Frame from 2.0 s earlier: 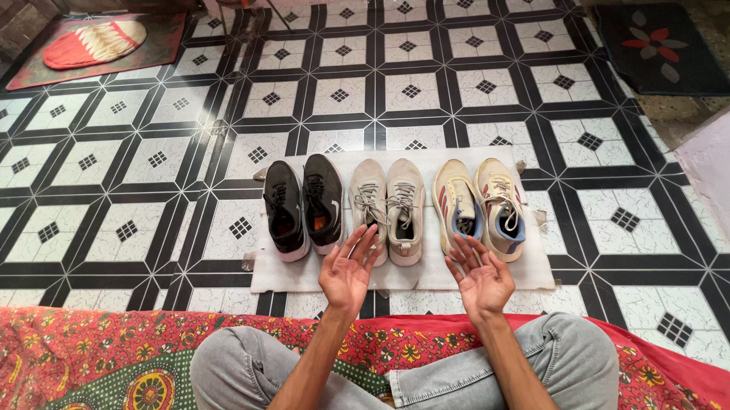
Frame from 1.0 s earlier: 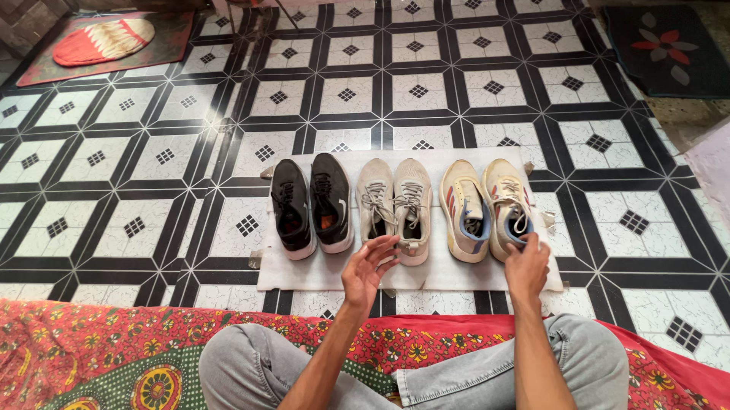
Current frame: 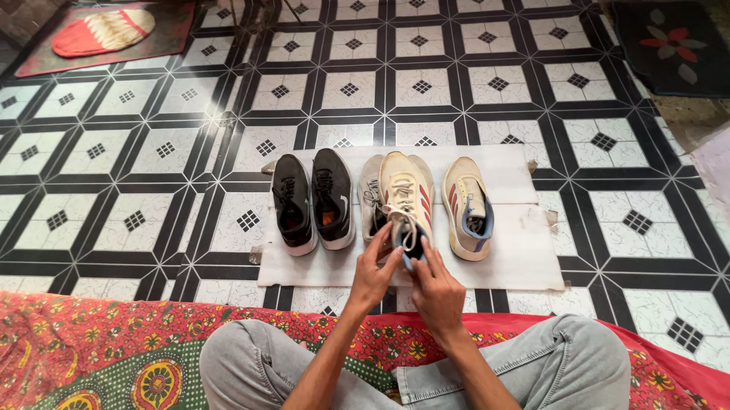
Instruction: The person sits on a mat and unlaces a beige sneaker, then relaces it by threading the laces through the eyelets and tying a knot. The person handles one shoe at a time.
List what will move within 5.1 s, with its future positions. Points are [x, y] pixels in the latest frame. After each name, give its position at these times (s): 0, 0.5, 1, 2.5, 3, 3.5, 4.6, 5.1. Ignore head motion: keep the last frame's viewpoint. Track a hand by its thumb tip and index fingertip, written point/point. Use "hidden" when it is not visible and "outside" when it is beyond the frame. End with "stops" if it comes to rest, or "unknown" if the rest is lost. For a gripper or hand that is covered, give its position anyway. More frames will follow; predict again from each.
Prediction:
beige red-striped sneaker with laces: [406, 205] [391, 212] [357, 197] [392, 199] [399, 214] [394, 214] [405, 202] [444, 228]
beige red-striped sneaker without laces: [468, 207] [468, 207] [468, 207] [468, 207] [468, 207] [468, 207] [364, 196] [393, 208]
pair of light grey sneakers: [372, 194] [372, 194] [372, 194] [577, 180] [533, 194] [529, 210] stops
white shoelace: [401, 205] [377, 205] [337, 194] [384, 194] [395, 207] [390, 207] [396, 190] [445, 226]
left hand: [401, 250]/[392, 222] [377, 246]/[364, 224] [348, 233]/[331, 213] [378, 228]/[367, 208] [387, 235]/[379, 218] [381, 235]/[373, 219] [386, 227]/[381, 208] [438, 253]/[434, 237]
right hand: [413, 267]/[416, 262] [417, 273]/[415, 255] [407, 255]/[418, 222] [555, 210]/[575, 215] [524, 227]/[544, 229] [519, 224]/[542, 234] [402, 284]/[400, 259] [448, 251]/[454, 236]

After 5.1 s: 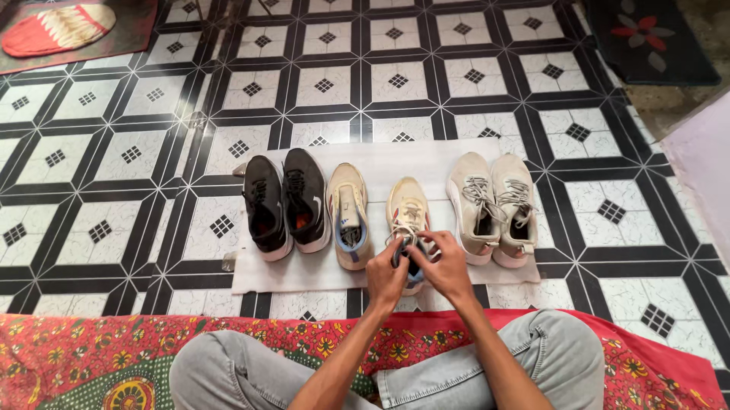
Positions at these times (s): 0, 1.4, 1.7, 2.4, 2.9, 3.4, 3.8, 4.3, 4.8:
beige red-striped sneaker with laces: [408, 228] [407, 240] stops
left hand: [403, 255]/[399, 238] [400, 258]/[402, 233] [389, 261]/[410, 235] [372, 234]/[377, 230] [315, 209]/[315, 202] [383, 244]/[387, 225] [402, 246]/[400, 240] [392, 242]/[379, 226] [305, 208]/[284, 204]
right hand: [412, 252]/[419, 236] [416, 246]/[416, 245] [416, 248]/[414, 245] [420, 246]/[426, 238] [400, 264]/[411, 250] [455, 219]/[443, 217] [415, 246]/[411, 230] [421, 238]/[423, 234] [533, 213]/[524, 214]

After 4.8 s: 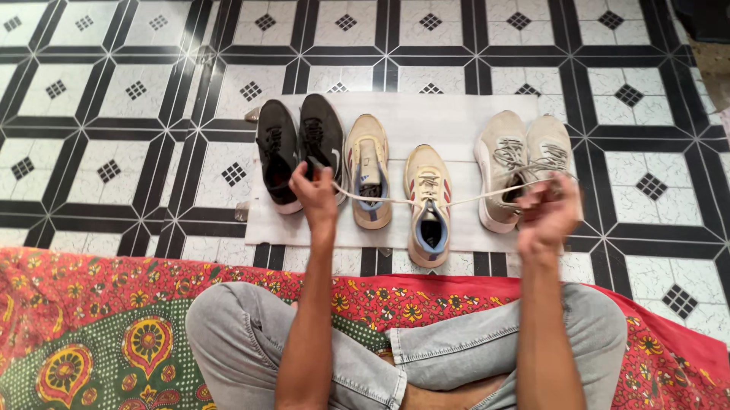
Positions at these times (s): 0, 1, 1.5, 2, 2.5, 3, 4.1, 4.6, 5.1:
left hand: [325, 166]/[304, 162] [419, 209]/[414, 202] [422, 209]/[414, 194] [411, 202]/[410, 201] [428, 208]/[425, 200] [432, 210]/[419, 196] [423, 206]/[417, 191] stops
right hand: [565, 178]/[555, 180] [453, 212]/[456, 209] [438, 199]/[438, 191] [448, 211]/[442, 191] [443, 194]/[445, 190] [442, 191]/[443, 186] [438, 213]/[446, 195] [437, 207]/[434, 198] [429, 206]/[430, 197]

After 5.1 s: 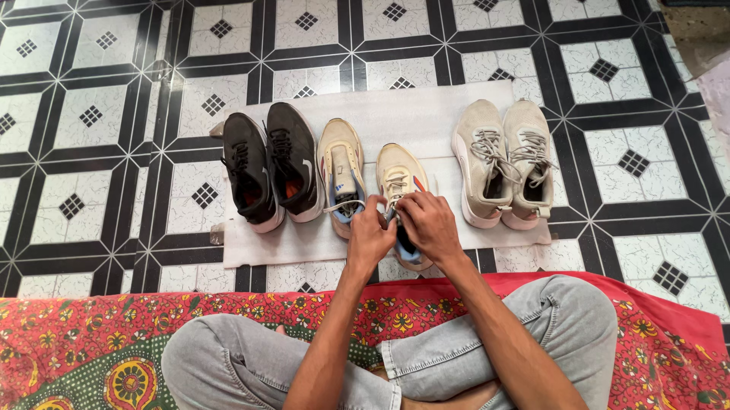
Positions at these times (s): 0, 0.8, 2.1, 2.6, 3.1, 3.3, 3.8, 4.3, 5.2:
left hand: [393, 219]/[386, 200] [411, 216]/[406, 219] [416, 220]/[418, 204] [393, 216]/[393, 202] [399, 224]/[403, 218] [380, 226]/[382, 226] [350, 218]/[361, 194] [397, 225]/[406, 219] [386, 235]/[394, 204]
right hand: [401, 216]/[402, 206] [419, 218]/[427, 210] [424, 214]/[427, 212] [421, 210]/[425, 209] stops

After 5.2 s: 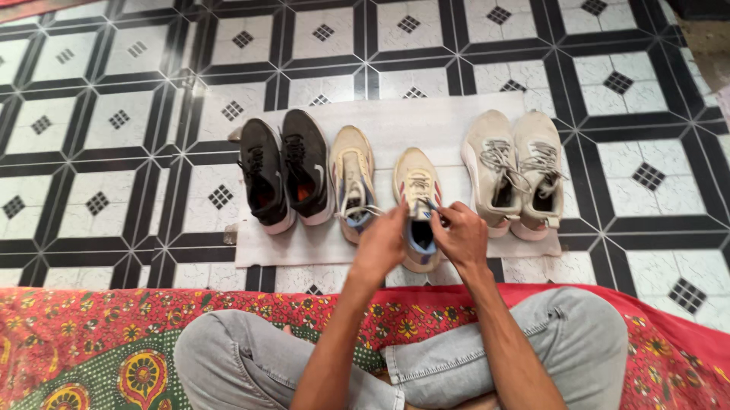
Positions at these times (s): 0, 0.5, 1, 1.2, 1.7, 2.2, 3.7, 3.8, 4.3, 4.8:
left hand: [398, 239]/[407, 208] [369, 237]/[370, 231] [330, 193]/[326, 180] [342, 208]/[337, 173] [415, 232]/[386, 219] [409, 232]/[401, 207] [346, 206]/[339, 194] [359, 201]/[357, 190] [415, 236]/[399, 238] [409, 223]/[403, 214]
right hand: [434, 213]/[437, 212] [430, 223]/[423, 203] [420, 225]/[424, 216] [419, 228]/[420, 215] [419, 230]/[423, 221] [422, 228]/[412, 222] [427, 214]/[429, 200] [430, 207]/[433, 199] [425, 202]/[426, 190] [424, 222]/[421, 213]

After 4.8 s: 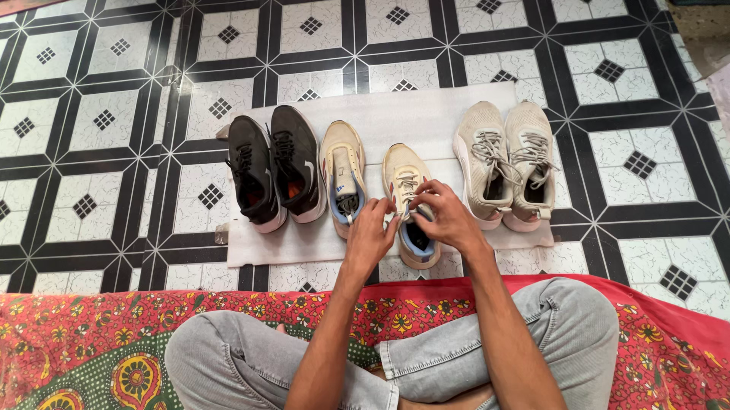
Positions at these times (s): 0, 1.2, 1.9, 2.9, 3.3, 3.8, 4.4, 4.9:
left hand: [399, 217]/[393, 208] [397, 217]/[386, 209] [402, 219]/[385, 205] [394, 219]/[384, 199] [396, 220]/[385, 199] [396, 217]/[384, 192] [401, 211]/[392, 192] [399, 212]/[391, 194]
right hand: [414, 215]/[411, 207] [409, 227]/[416, 224] [408, 223]/[408, 211] [405, 220]/[401, 212] [403, 219]/[404, 211] [404, 216]/[399, 208] [407, 210]/[409, 206] [414, 215]/[411, 198]

